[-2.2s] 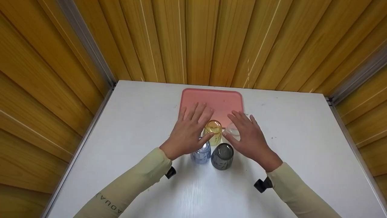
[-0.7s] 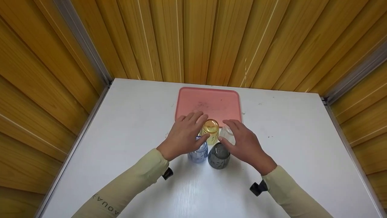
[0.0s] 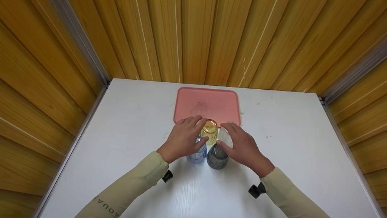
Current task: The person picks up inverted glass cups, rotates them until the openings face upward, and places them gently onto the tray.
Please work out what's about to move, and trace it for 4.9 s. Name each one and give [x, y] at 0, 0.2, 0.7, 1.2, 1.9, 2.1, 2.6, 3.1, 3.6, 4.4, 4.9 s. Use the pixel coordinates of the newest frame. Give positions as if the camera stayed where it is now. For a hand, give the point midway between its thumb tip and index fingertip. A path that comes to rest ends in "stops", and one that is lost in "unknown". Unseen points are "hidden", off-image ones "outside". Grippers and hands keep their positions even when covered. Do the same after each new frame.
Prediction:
left hand: [211, 132] [211, 132] [210, 134] [211, 135] [210, 137] [210, 137] [210, 139] stops

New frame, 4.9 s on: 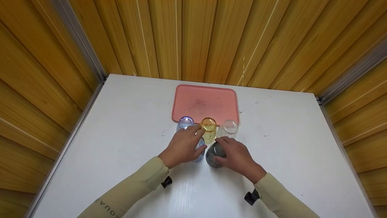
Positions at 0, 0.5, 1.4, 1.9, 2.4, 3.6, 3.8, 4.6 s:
smoky gray glass cup: [216, 155] [217, 154] [219, 152] [219, 150] [220, 147] stops
left hand: [209, 140] [210, 141] [212, 143] [213, 145] [215, 147] [221, 149] stops
right hand: [217, 151] [219, 150] [222, 147] [223, 145] stops

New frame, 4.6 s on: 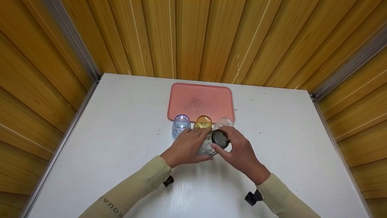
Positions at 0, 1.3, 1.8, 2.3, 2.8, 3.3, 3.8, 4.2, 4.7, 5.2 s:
right hand: [218, 139] [214, 141] [214, 142] [215, 143] [217, 142] [217, 142] [217, 143] [215, 143] [213, 145] [213, 147]

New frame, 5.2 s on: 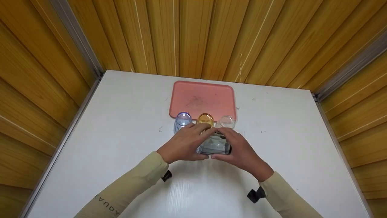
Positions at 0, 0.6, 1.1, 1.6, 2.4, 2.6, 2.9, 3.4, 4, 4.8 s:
smoky gray glass cup: [214, 144] [215, 142] [215, 140] [215, 140] [214, 139] [214, 138] [214, 136] [214, 134] [214, 133] [218, 133]
left hand: [217, 146] [220, 143] [219, 138] [218, 138] [222, 138] [223, 136] [222, 135] [222, 134] stops
right hand: [215, 145] [217, 144] [217, 144] [217, 143] [217, 142] [217, 142] [219, 140] [220, 139] [220, 139] [223, 137]

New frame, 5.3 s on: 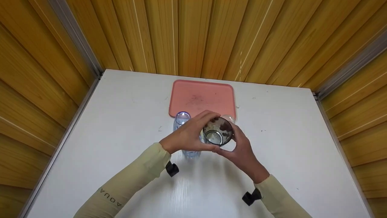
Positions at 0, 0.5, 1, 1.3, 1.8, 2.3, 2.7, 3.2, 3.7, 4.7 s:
smoky gray glass cup: [217, 132] [216, 129] [213, 125] [211, 122] [208, 118] [204, 114] [202, 113] [200, 110] [198, 108] [193, 104]
left hand: [224, 135] [222, 132] [220, 127] [218, 124] [215, 120] [211, 117] [209, 115] [206, 113] [204, 110] [199, 106]
right hand: [223, 137] [222, 137] [223, 138] [222, 139] [223, 139] [224, 136] [226, 133] [227, 132] [228, 130] [229, 127]

